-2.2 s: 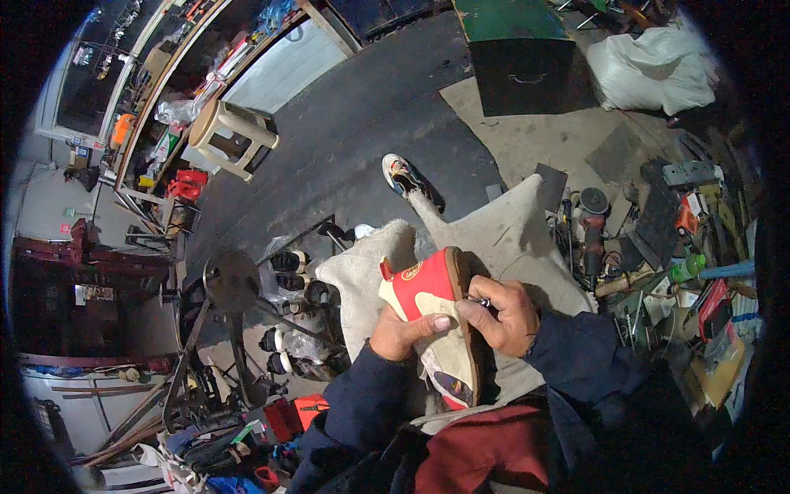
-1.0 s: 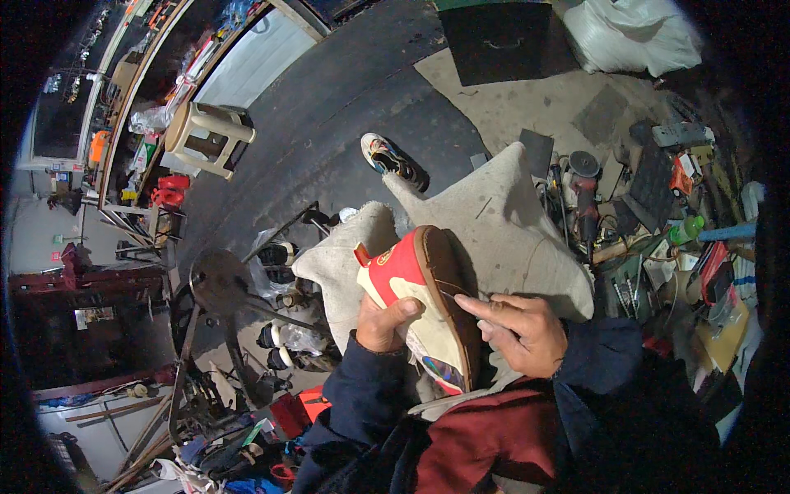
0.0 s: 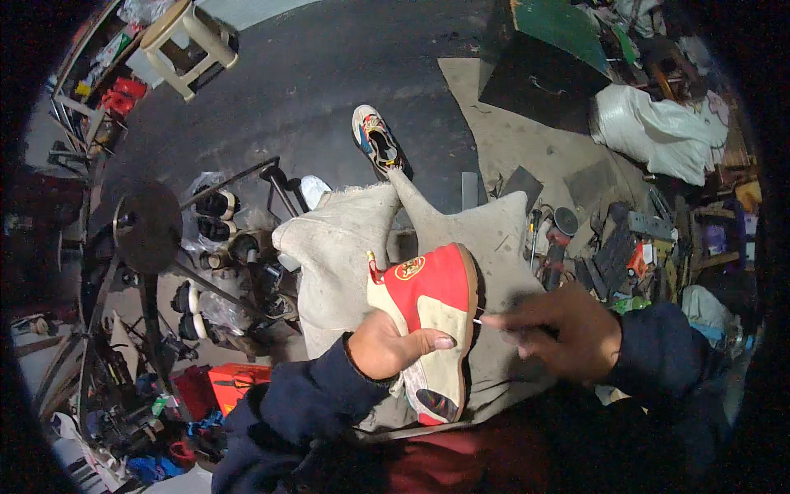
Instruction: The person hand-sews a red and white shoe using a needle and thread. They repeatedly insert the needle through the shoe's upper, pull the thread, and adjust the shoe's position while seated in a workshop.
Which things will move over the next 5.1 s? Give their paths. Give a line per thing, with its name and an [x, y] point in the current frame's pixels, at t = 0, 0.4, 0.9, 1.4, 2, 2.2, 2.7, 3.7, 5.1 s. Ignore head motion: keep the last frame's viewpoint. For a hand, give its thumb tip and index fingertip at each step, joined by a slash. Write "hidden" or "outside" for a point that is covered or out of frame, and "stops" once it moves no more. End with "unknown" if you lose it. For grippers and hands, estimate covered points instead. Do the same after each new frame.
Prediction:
red and white sneaker: [430, 324] [418, 314] [435, 308] [418, 312] [460, 377] [468, 369] [470, 342] [469, 372] [448, 362]
sewing awl needle: [485, 324] [487, 315] [501, 319] [502, 308] [533, 323] [542, 318] [540, 309] [536, 312] [526, 286]
sewing thread: [481, 303] hidden hidden hidden hidden hidden [428, 357] [351, 326] [354, 321]
left hand: [451, 345]/[452, 285] [453, 338]/[461, 285] [461, 328]/[462, 297] [470, 326]/[470, 285] [437, 324]/[457, 312] [433, 328]/[437, 311] [401, 346]/[413, 350] [495, 343]/[477, 314] [477, 330]/[470, 311]
right hand: [516, 337]/[490, 323] [497, 326]/[501, 316] [508, 322]/[509, 316] [496, 317]/[505, 308] [526, 334]/[534, 323] [525, 327]/[532, 317] [521, 320]/[527, 309] [521, 324]/[525, 314] [497, 311]/[521, 289]

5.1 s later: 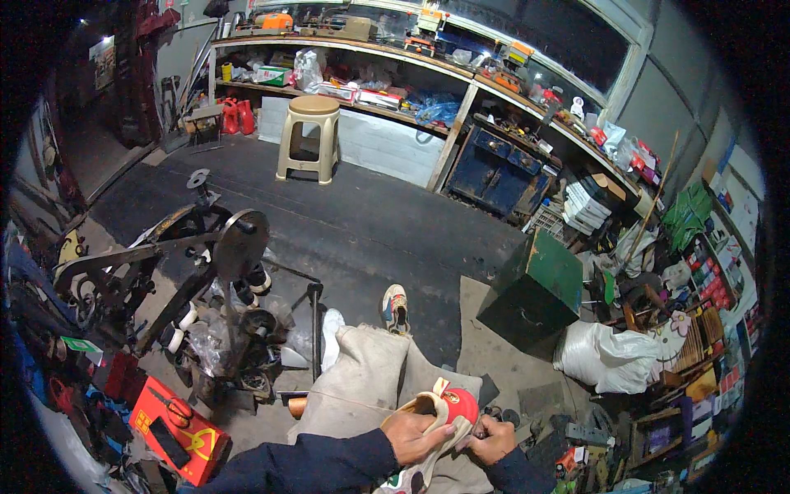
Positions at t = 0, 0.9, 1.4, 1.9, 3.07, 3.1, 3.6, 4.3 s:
sewing thread: [364, 405] hidden hidden [396, 404] [460, 432] [459, 433] [458, 426] [446, 418]
left hand: [452, 431]/[446, 425] [435, 407]/[431, 418] [435, 416]/[423, 421] [368, 363]/[364, 395] [443, 443]/[458, 431] [443, 441]/[457, 430] [446, 423]/[449, 417] [433, 415]/[435, 412]
right hand: [455, 442]/[475, 432] [458, 448]/[445, 428] [474, 440]/[482, 443] [435, 434]/[459, 426] [464, 441]/[469, 424] [465, 442]/[468, 424] [465, 444]/[462, 432] [459, 437]/[454, 432]

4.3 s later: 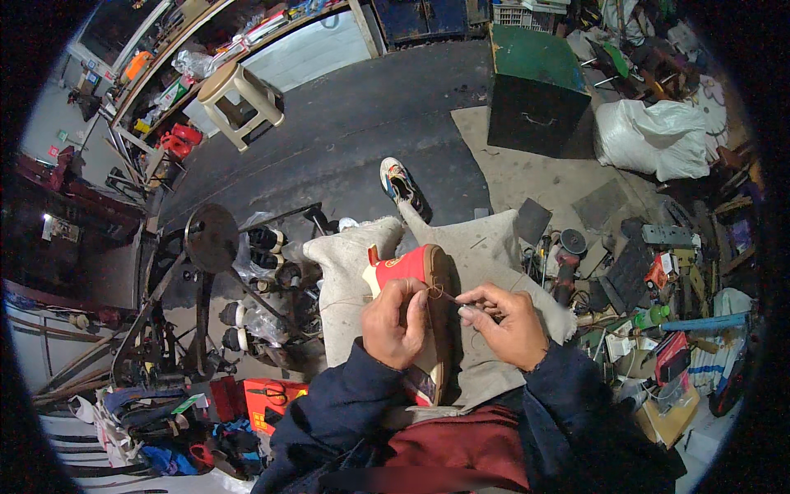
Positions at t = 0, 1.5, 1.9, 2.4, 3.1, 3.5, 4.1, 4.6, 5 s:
sewing awl needle: [481, 309] [512, 296] [463, 305] [452, 308] [466, 308] [469, 309] [462, 329] [457, 326] [456, 310]
sewing thread: [438, 293] [339, 293] [345, 289] [329, 298] hidden hidden [455, 284] stops
left hand: [419, 295]/[419, 292] [243, 288]/[256, 283] [270, 258]/[284, 267] [269, 279]/[275, 286] [346, 312]/[317, 293] [434, 322]/[429, 279] [416, 301]/[411, 261] [413, 304]/[412, 266] [427, 329]/[426, 286]
right hand: [464, 311]/[459, 304] [532, 255]/[512, 282] [422, 321]/[456, 312] [418, 315]/[442, 310] [437, 314]/[458, 311] [455, 310]/[466, 309] [478, 338]/[464, 308] [464, 341]/[449, 307] [486, 324]/[463, 311]

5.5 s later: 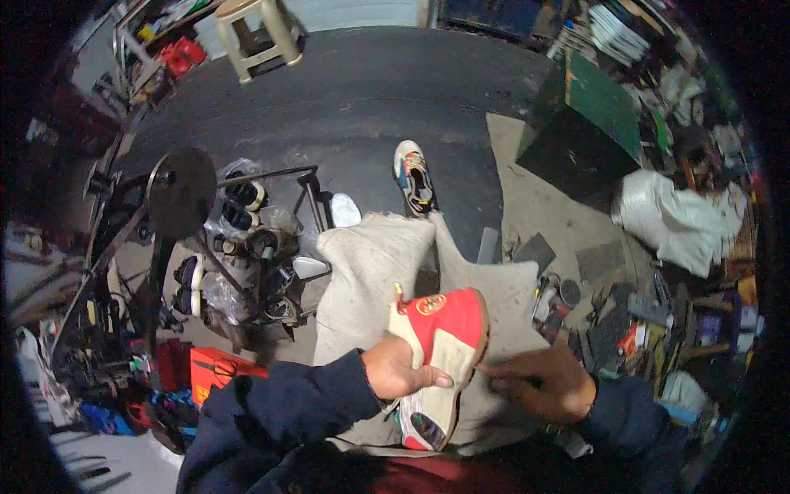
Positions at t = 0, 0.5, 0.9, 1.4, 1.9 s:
red and white sneaker: [438, 358] [456, 342] [448, 353] [453, 400] [451, 399]
sewing awl needle: [484, 369] [503, 359] [504, 362] [512, 380] [519, 385]
left hand: [446, 383]/[460, 337] [458, 379]/[462, 351] [469, 375]/[477, 332] [459, 386]/[456, 360] [392, 363]/[385, 355]
right hand: [508, 384]/[483, 369] [495, 367]/[503, 361] [498, 368]/[506, 359] [510, 387]/[513, 378] [504, 389]/[508, 377]

